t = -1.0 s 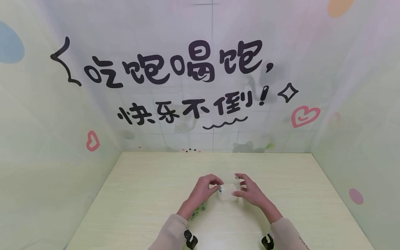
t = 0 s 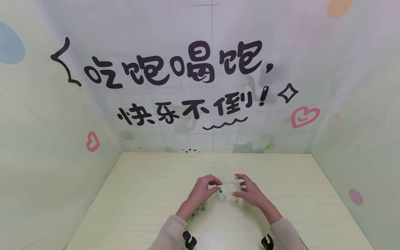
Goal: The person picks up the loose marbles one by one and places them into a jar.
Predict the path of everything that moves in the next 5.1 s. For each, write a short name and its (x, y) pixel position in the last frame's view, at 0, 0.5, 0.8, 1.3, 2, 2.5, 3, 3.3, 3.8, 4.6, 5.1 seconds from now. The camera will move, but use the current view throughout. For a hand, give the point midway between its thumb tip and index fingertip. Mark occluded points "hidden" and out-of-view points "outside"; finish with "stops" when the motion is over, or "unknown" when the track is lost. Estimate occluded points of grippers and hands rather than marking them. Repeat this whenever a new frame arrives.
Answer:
left hand: (216, 186) (212, 186) (210, 186) (205, 189) (196, 197) (190, 207) (187, 218) (187, 220) (186, 221) (187, 220) (185, 216)

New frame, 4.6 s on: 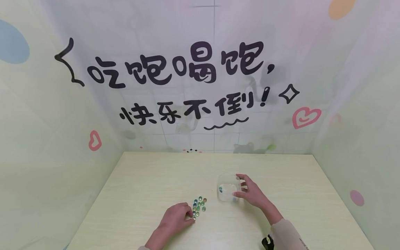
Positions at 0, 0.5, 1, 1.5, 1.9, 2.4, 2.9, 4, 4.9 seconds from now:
clear glass marble: (194, 219) (193, 215) (193, 210) (196, 205) (199, 203) (202, 199) (206, 196) (213, 191) (220, 189)
left hand: (188, 219) (186, 216) (187, 211) (191, 205) (194, 203) (196, 200) (200, 196) (207, 191) (214, 189)

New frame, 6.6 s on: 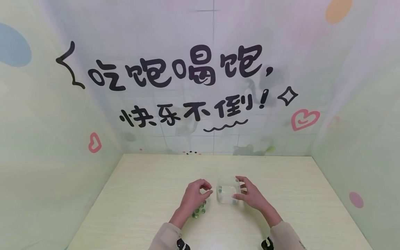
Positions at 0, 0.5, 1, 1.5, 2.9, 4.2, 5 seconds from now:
left hand: (206, 190) (200, 190) (196, 192) (195, 195) (196, 199) (196, 197) (198, 194)

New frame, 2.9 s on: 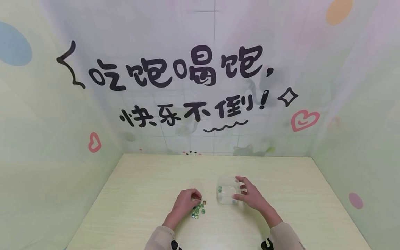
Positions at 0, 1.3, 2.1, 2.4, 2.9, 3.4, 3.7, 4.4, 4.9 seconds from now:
green glass marble: (200, 200) (201, 198) (204, 195) (205, 194) (208, 191) (210, 191) (212, 190) (216, 188) (220, 189)
left hand: (196, 199) (196, 198) (198, 194) (200, 193) (203, 191) (205, 190) (206, 189) (210, 188) (213, 188)

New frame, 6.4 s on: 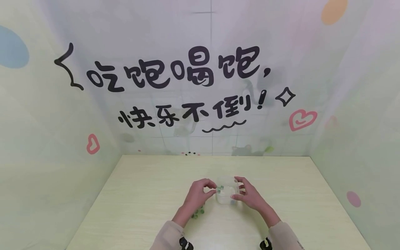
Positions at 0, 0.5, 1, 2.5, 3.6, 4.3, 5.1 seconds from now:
dark teal glass marble: hidden hidden hidden (194, 203) (195, 202) (197, 199) (201, 194)
left hand: (211, 189) (203, 191) (197, 194) (189, 201) (190, 201) (191, 198) (195, 193)

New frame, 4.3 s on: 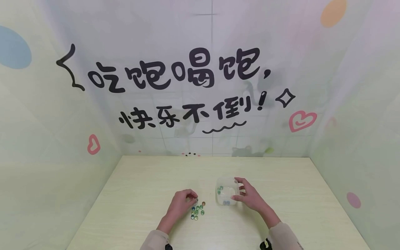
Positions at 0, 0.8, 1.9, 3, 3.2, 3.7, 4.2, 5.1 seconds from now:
dark teal glass marble: (198, 199) (201, 194) (209, 187) (217, 189) (218, 189) (220, 190) (221, 192) (222, 195)
left hand: (192, 199) (195, 194) (204, 186) (211, 188) (212, 189) (215, 189) (213, 188) (205, 189)

